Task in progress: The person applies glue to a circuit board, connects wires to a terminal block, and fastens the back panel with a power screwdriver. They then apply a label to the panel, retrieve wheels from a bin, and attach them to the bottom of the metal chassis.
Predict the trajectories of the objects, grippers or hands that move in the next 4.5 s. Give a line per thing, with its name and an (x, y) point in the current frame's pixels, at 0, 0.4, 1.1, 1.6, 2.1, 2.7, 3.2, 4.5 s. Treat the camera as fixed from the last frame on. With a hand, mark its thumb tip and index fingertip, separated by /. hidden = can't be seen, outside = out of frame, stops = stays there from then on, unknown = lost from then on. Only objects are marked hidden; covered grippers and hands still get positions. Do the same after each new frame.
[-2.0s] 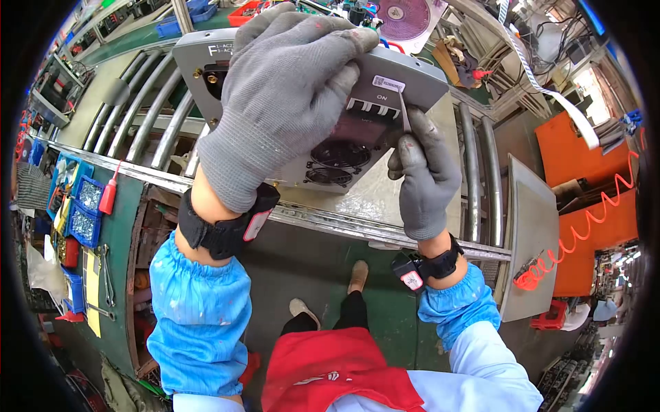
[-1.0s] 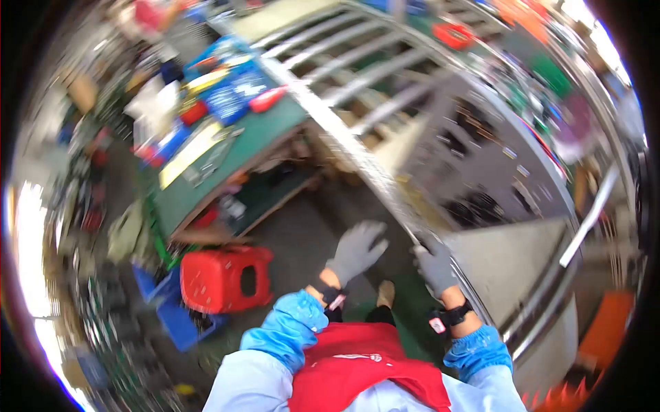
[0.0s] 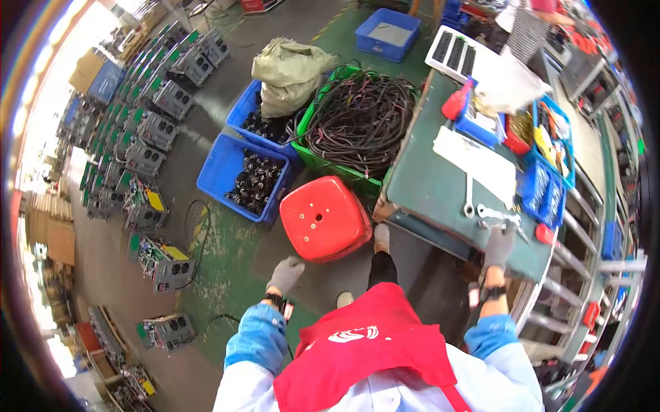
black power cable with colored wire ends: hidden hidden (342, 87) (233, 261) (355, 363) outside outside outside
left hand: (302, 266)/(300, 263) (370, 147)/(368, 139) (344, 102)/(351, 105) (209, 211)/(222, 219) (398, 328)/(397, 337) outside outside outside
right hand: (495, 227)/(503, 222) (398, 182)/(397, 172) (397, 175)/(398, 168) (381, 203)/(364, 203) (341, 386)/(341, 371) outside outside outside

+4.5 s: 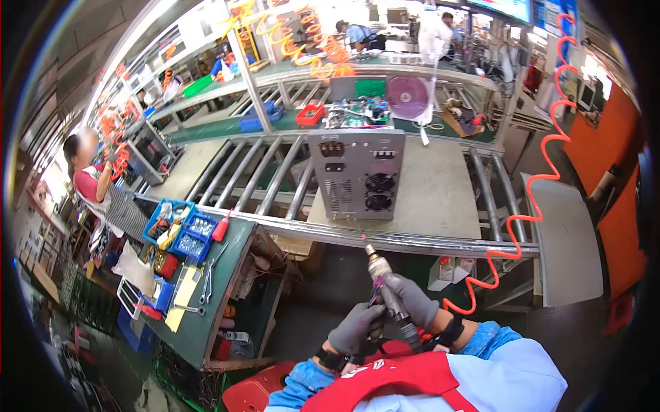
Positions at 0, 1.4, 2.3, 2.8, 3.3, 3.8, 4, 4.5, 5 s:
black power cable with colored wire ends: (372, 304) (324, 179) (317, 232) (313, 226) (291, 215) (299, 193) (298, 190) (303, 202) (309, 194)
pneumatic screwdriver with orange coiled hose: (390, 294) (310, 199) (305, 196) (310, 202) (305, 215) (304, 226) (304, 223) (305, 195) (302, 197)
left hand: (383, 305)/(385, 316) (324, 180)/(334, 186) (317, 235)/(318, 233) (317, 229)/(323, 232) (293, 201)/(307, 208) (306, 174)/(313, 175) (302, 172)/(308, 174) (304, 187)/(310, 202) (311, 192)/(324, 198)
right hand: (387, 277)/(378, 286) (345, 191)/(325, 199) (327, 197)/(322, 199) (327, 198)/(329, 192) (320, 217)/(330, 203) (313, 232)/(321, 222) (312, 230)/(319, 223) (317, 205)/(335, 190) (312, 206)/(334, 192)

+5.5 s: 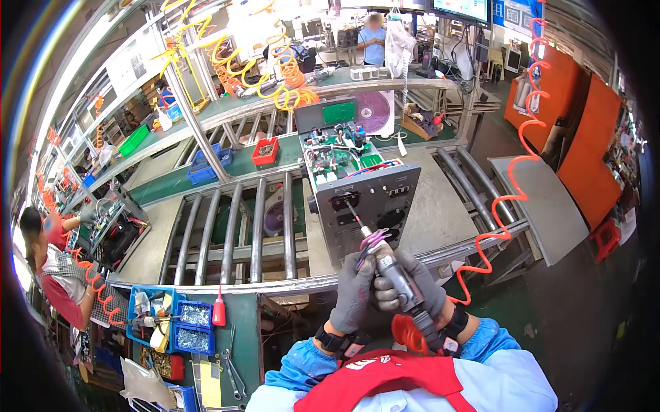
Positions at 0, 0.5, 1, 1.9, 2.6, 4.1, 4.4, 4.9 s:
black power cable with colored wire ends: (362, 257) (332, 275) (328, 279) (316, 275) (308, 276) (345, 281) (353, 280) (356, 271)
pneumatic screwdriver with orange coiled hose: (399, 283) (396, 300) (396, 299) (385, 283) (378, 289) (403, 306) (401, 305) (390, 287)
left hand: (368, 258)/(374, 258) (320, 242)/(337, 241) (312, 239)/(323, 250) (317, 260)/(328, 264) (305, 257)/(319, 254) (316, 245)/(340, 248) (338, 239)/(349, 245) (351, 227)/(364, 232)
right hand: (401, 248)/(379, 267) (387, 289)/(377, 277) (387, 294)/(379, 271) (392, 255)/(368, 273) (370, 270)/(361, 263) (399, 306)/(386, 283) (397, 308)/(385, 276) (380, 280)/(372, 257)

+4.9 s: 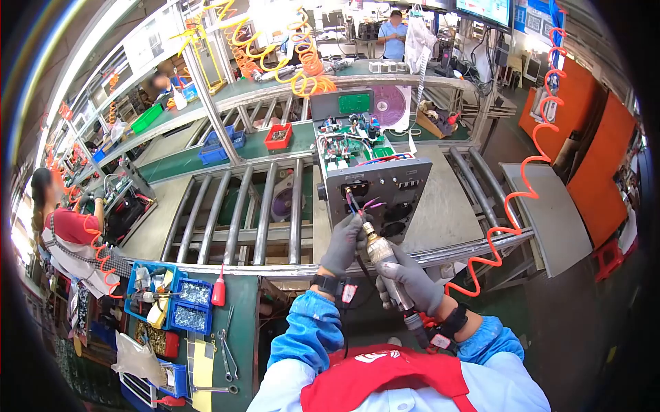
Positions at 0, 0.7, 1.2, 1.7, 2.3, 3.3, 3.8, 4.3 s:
black power cable with colored wire ends: (360, 260) (346, 236) (346, 236) (346, 236) (346, 236) (346, 236) (353, 252) (356, 260)
pneumatic screwdriver with orange coiled hose: (393, 278) (380, 282) (371, 281) (366, 279) (380, 318) (392, 313) (412, 299) (403, 287)
left hand: (359, 215)/(371, 221) (319, 246)/(331, 247) (362, 313)/(369, 301) (370, 307)/(370, 293) (314, 247)/(324, 251) (333, 242)/(343, 241) (360, 206)/(360, 200) (363, 207)/(362, 205)
right hand: (383, 269)/(377, 246) (379, 254)/(362, 271) (370, 258)/(355, 276) (360, 254)/(355, 257) (372, 327)/(371, 292) (397, 305)/(377, 307) (407, 298)/(401, 277) (395, 282)/(391, 266)

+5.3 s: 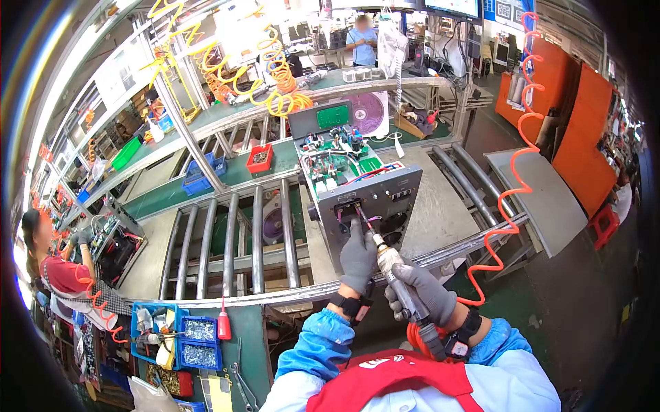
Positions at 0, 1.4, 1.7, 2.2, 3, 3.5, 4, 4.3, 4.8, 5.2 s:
pneumatic screwdriver with orange coiled hose: (404, 288) (478, 356) (469, 349) (468, 341) (452, 331) (453, 309) (432, 293) (428, 289) (417, 289) (384, 302)
left hand: (369, 233)/(354, 216) (353, 274)/(355, 272) (352, 269)/(355, 268) (360, 264)/(365, 275) (368, 253)/(369, 254) (360, 221)/(360, 219) (354, 221)/(356, 219) (353, 220)/(354, 218) (353, 219)/(358, 230) (351, 218)/(354, 230)
right hand: (395, 267)/(384, 270) (398, 345)/(389, 322) (401, 346)/(395, 320) (404, 345)/(399, 317) (427, 329)/(410, 314) (420, 305)/(410, 281) (404, 290)/(393, 274) (404, 283)/(392, 271) (396, 267)/(386, 282) (380, 271)/(372, 283)

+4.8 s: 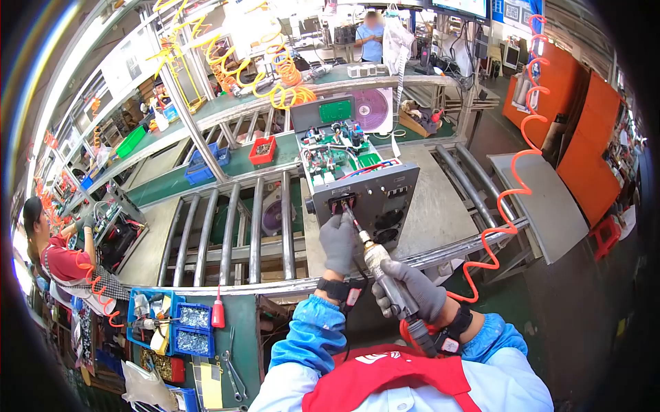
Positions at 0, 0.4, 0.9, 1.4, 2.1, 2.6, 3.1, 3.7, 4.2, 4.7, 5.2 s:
gray metal chassis with circuit boards: (357, 185) (357, 185) (357, 185) (357, 185) (357, 185) (357, 185) (399, 162) (427, 162) (419, 168) (436, 162) (456, 176)
black power cable with colored wire ends: (361, 270) (358, 275) (355, 272) (379, 263) (369, 250) (346, 271) (439, 226) stops
pneumatic screwdriver with orange coiled hose: (393, 285) (367, 294) (356, 301) (525, 264) (549, 220) (530, 201) stops
left hand: (347, 214)/(352, 224) (345, 213)/(348, 224) (347, 215)/(350, 223) (360, 228)/(351, 216) (346, 239)/(332, 236) (305, 238)/(297, 232) (428, 223)/(419, 220) (403, 198)/(400, 195) (360, 181)/(360, 179) (373, 201)/(374, 203) (394, 184)/(391, 197)
right hand: (385, 263)/(375, 278) (368, 266)/(360, 278) (358, 294)/(363, 270) (510, 272)/(520, 259) (541, 225)/(545, 220) (485, 245)/(484, 238) (419, 277)/(410, 267) (442, 237)/(447, 237) (443, 249)/(452, 252) (487, 245)/(489, 244) (513, 214)/(514, 225)

